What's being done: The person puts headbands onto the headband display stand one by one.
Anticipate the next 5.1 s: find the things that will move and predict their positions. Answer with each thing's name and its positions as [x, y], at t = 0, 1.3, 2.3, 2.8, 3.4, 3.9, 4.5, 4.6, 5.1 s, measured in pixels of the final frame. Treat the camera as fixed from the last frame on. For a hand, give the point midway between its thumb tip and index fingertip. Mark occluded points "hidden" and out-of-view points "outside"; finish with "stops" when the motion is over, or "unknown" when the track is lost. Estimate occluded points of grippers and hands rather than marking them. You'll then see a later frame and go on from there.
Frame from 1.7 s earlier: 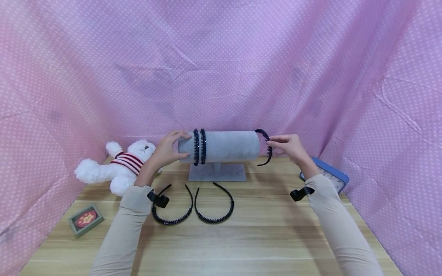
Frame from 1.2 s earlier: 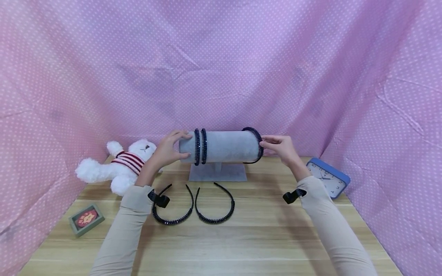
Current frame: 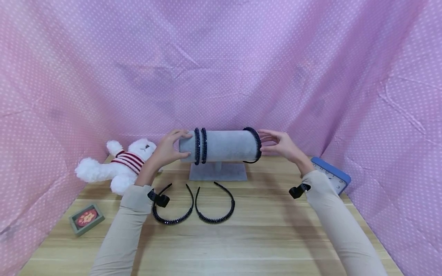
black toothed headband: [258, 143] [245, 145] [232, 145] [227, 145] [219, 146] [214, 146] stops
right hand: [259, 140] [244, 141] [230, 140] [224, 139] [216, 139] [211, 142] stops

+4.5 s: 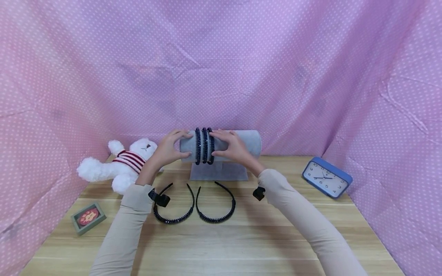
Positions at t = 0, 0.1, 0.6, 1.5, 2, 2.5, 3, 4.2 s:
right hand: [209, 144] [209, 144] [209, 144] [218, 165] [226, 201] [228, 215] [227, 219] [230, 212]

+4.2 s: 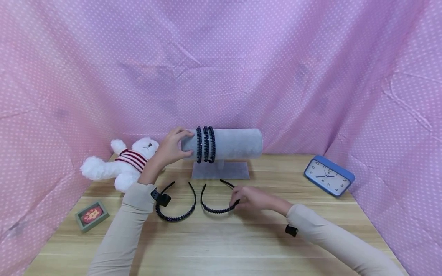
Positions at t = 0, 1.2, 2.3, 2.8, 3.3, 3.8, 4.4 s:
black toothed headband: [219, 211] [240, 176] [274, 157] [278, 149] [282, 139] [276, 139] [268, 140]
right hand: [231, 211] [250, 176] [283, 159] [286, 152] [282, 140] [276, 136] [267, 137]

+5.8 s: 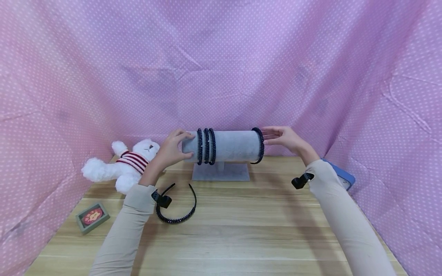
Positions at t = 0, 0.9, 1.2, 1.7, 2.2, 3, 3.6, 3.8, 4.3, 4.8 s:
black toothed headband: [261, 143] [252, 144] [247, 144] [241, 145] [235, 145] [228, 145] [223, 146] [223, 146] [220, 146] [219, 146]
right hand: [262, 135] [252, 137] [247, 138] [241, 138] [235, 138] [227, 137] [222, 136] [221, 136] [219, 139] [218, 141]

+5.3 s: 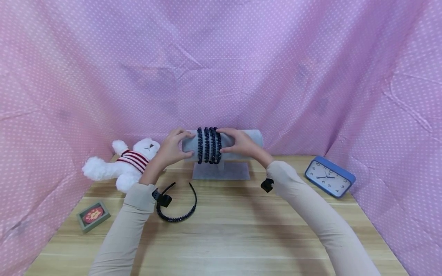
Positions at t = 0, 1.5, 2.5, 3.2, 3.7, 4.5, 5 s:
black toothed headband: [176, 219] [176, 219] [176, 219] [176, 219] [182, 220] [202, 203] [223, 187]
right hand: [216, 141] [212, 153] [188, 211] [187, 217] [194, 216] [216, 199] [236, 186]

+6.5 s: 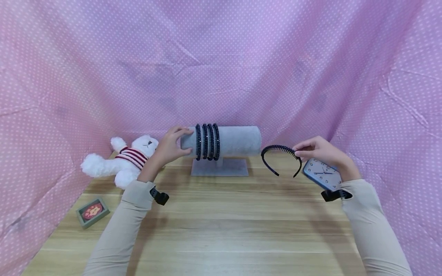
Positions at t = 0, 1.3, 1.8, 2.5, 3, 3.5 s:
black toothed headband: [281, 148] [281, 132] [273, 136] [262, 139] stops
right hand: [294, 153] [286, 140] [275, 140] [263, 140] [261, 140] [259, 131]

